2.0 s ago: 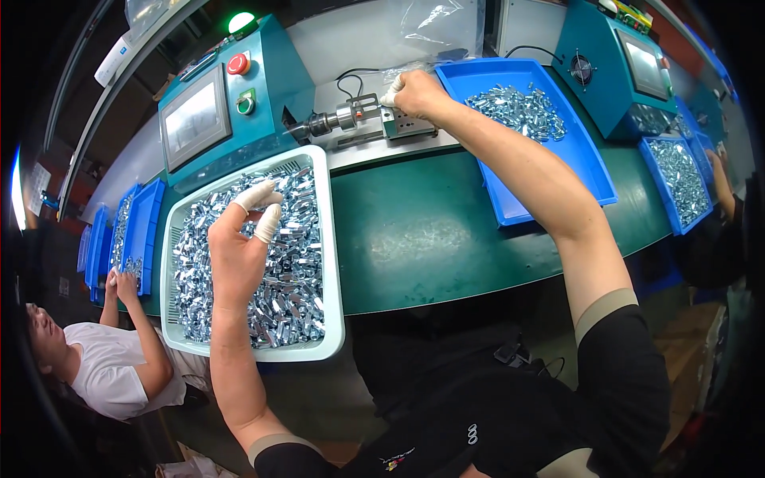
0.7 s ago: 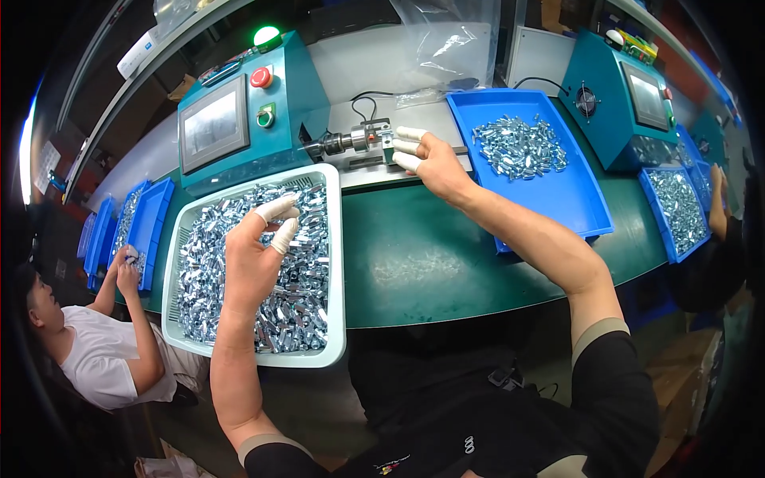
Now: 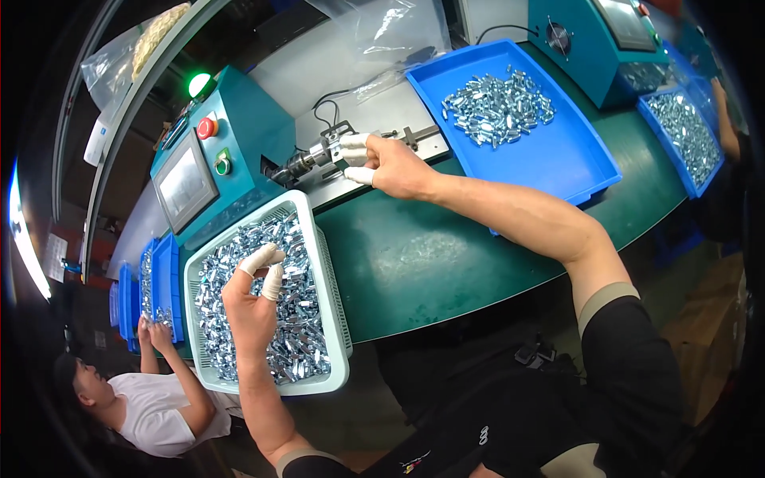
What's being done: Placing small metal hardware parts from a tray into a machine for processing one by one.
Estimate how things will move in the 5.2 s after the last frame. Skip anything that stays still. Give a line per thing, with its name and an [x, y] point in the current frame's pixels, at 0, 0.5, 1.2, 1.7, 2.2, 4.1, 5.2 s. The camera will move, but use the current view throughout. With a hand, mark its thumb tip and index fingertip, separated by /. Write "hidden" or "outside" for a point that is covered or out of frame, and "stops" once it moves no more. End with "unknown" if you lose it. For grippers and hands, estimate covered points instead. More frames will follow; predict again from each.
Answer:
small shiny metal part: [335, 143] [332, 145] [342, 131] [402, 91] hidden hidden hidden
small shiny metal part: hidden hidden hidden hidden [307, 198] [368, 125] [361, 128]
left hand: [277, 269]/[271, 247] [267, 268]/[261, 248] [270, 264]/[263, 245] [268, 259]/[260, 242] [260, 256]/[253, 240] [270, 263]/[263, 245] [274, 262]/[268, 244]
right hand: [347, 174]/[343, 147] [367, 151]/[362, 133] [345, 133]/[360, 108] [403, 102]/[406, 78] [326, 197]/[317, 185] [364, 119]/[373, 122] [374, 135]/[384, 112]

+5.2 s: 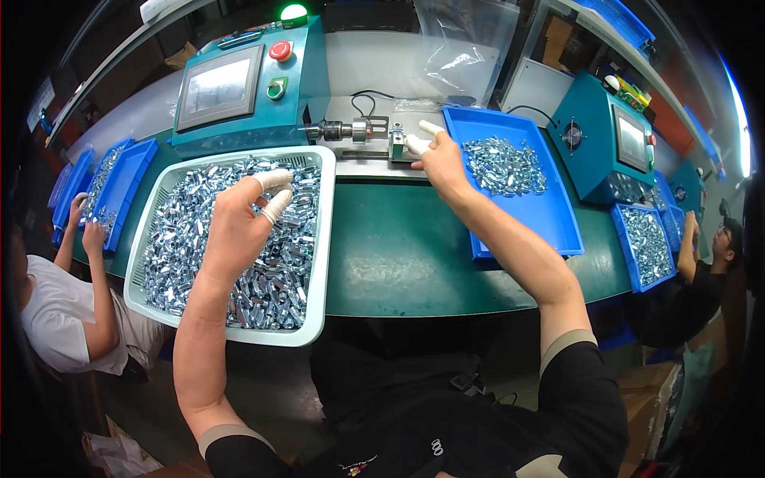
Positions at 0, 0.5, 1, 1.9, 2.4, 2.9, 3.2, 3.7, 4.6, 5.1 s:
sliding metal fixture block: [408, 146] [387, 141] [382, 144] [394, 148] [402, 148] [409, 149] stops
small shiny metal part: [398, 129] [377, 126] [374, 129] [384, 132] [382, 121] [496, 144] hidden hidden hidden hidden
small shiny metal part: hidden hidden hidden hidden hidden hidden [287, 184] [282, 184] [405, 123] [397, 130]
right hand: [408, 140]/[421, 127] [385, 150]/[393, 126] [383, 158]/[386, 128] [391, 148]/[400, 124] [394, 123]/[400, 114] [490, 147]/[497, 129] [319, 214]/[317, 203] [303, 220]/[302, 213] [401, 124]/[406, 123] [395, 126]/[403, 128]

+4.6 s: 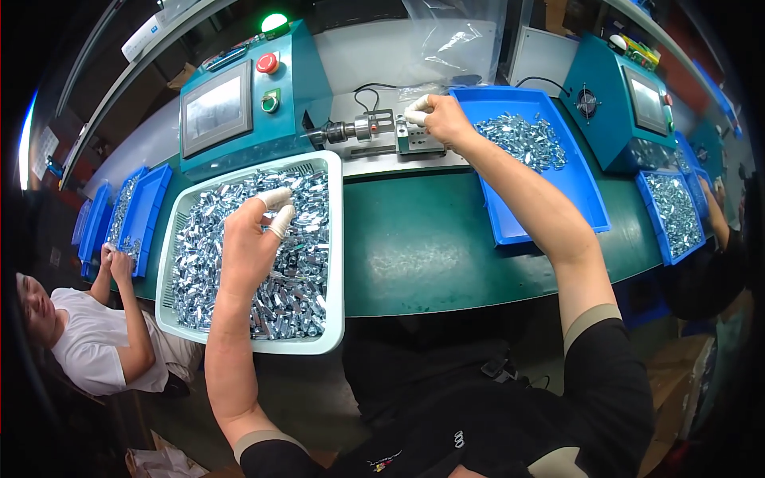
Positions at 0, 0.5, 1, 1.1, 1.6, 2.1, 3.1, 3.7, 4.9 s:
sliding metal fixture block: [416, 140] [416, 140] [416, 140] [416, 140] [416, 140] [409, 140] [372, 145] [408, 140] [391, 138]
small shiny metal part: [408, 114] [402, 121] [398, 123] [400, 123] [400, 124] [397, 126] hidden hidden [375, 132]
left hand: [289, 211]/[287, 194] [290, 211]/[287, 193] [290, 212]/[288, 195] [291, 211]/[290, 194] [293, 211]/[292, 194] [291, 212]/[290, 194] [287, 227]/[288, 207] [316, 204]/[310, 192] [301, 222]/[302, 201]
right hand: [404, 115]/[409, 114] [398, 118]/[407, 118] [408, 117]/[407, 117] [407, 116]/[408, 115] [402, 119]/[405, 118] [411, 129]/[415, 115] [394, 157]/[389, 149] [429, 155]/[422, 133] [379, 167]/[378, 145]

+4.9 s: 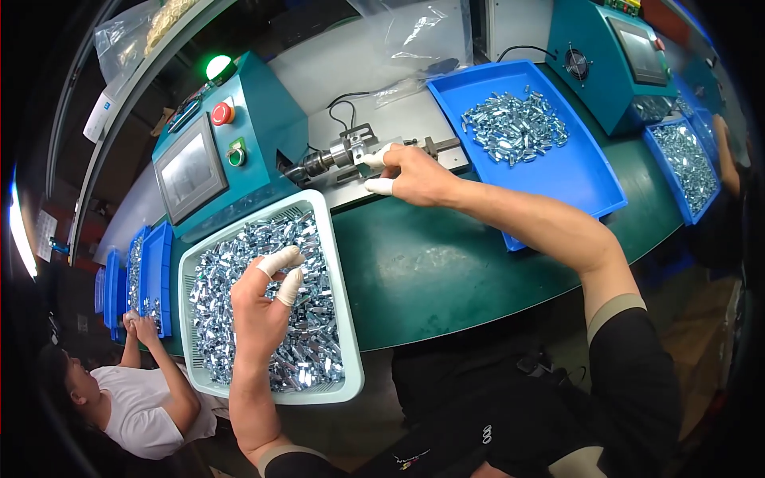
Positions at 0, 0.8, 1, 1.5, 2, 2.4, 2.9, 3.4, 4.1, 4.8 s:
sliding metal fixture block: [373, 159] [376, 156] [373, 157] [391, 150] [388, 160] stops
small shiny metal part: [357, 151] [356, 148] [355, 148] [379, 140] [369, 133] [394, 117] [503, 113] hidden hidden hidden
small shiny metal part: hidden hidden hidden hidden hidden hidden [295, 243] [292, 228] [354, 191] [396, 122]
left hand: [299, 273]/[295, 252] [288, 276]/[283, 253] [288, 278]/[283, 254] [288, 276]/[283, 253] [292, 276]/[288, 253] [292, 269]/[287, 248] [293, 258]/[286, 236] [280, 254]/[273, 234] [282, 259]/[276, 240] [288, 263]/[283, 244]
right hand: [370, 188]/[364, 162] [380, 184]/[375, 160] [376, 190]/[370, 158] [386, 161]/[389, 144] [376, 136]/[382, 123] [400, 123]/[403, 102] [496, 119]/[501, 102] [331, 228]/[322, 231] [363, 196]/[360, 177] [402, 128]/[400, 124]

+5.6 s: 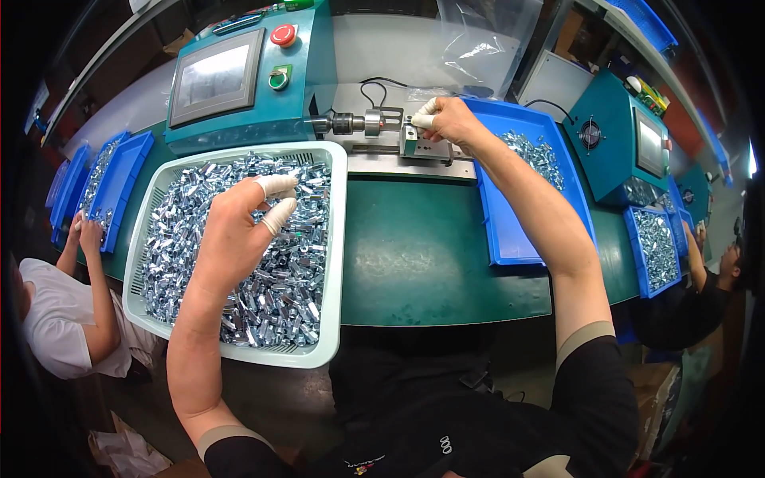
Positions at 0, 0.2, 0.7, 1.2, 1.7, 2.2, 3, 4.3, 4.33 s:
sliding metal fixture block: [421, 145] [421, 145] [421, 145] [421, 145] [420, 142] [429, 142] [410, 138] stops
small shiny metal part: [411, 122] [415, 121] [409, 122] [410, 123] [412, 124] [427, 126] [392, 125] stops
left hand: [290, 204]/[292, 182] [293, 203]/[295, 181] [294, 204]/[296, 183] [295, 204]/[296, 183] [293, 205]/[296, 183] [310, 202]/[312, 179] [291, 208]/[297, 189] stops
right hand: [411, 119]/[418, 121] [410, 119]/[420, 120] [409, 119]/[416, 120] [407, 121]/[415, 120] [424, 125]/[428, 119] [437, 153]/[438, 128] [396, 160]/[400, 126] [405, 151]/[409, 122] [404, 150]/[408, 122]

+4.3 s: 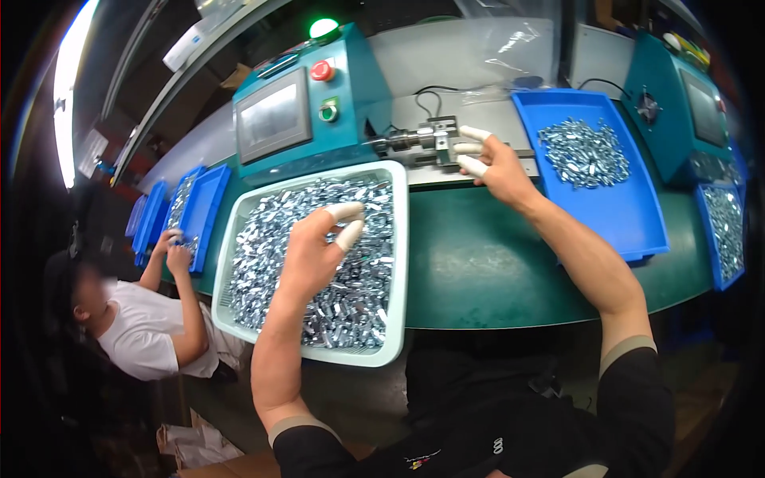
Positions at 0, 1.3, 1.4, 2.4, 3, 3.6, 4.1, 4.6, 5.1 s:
sliding metal fixture block: [453, 149] [478, 148] stops
small shiny metal part: [441, 136] [483, 114] [496, 115] hidden hidden hidden hidden hidden hidden
small shiny metal part: hidden [363, 211] [363, 211] [334, 200] hidden hidden hidden hidden hidden
left hand: [355, 225]/[357, 208] [361, 221]/[359, 203] [360, 221]/[359, 202] [334, 217]/[330, 198] [380, 330]/[374, 323] [347, 347]/[347, 339] [277, 321]/[266, 306] [321, 212]/[319, 198] [340, 231]/[336, 212]
right hand: [458, 159]/[459, 129] [482, 120]/[488, 93] [493, 120]/[499, 92] [510, 158]/[510, 129] [510, 141]/[511, 115] [516, 138]/[518, 116] [501, 156]/[499, 133] [497, 168]/[495, 146] [509, 159]/[504, 142]

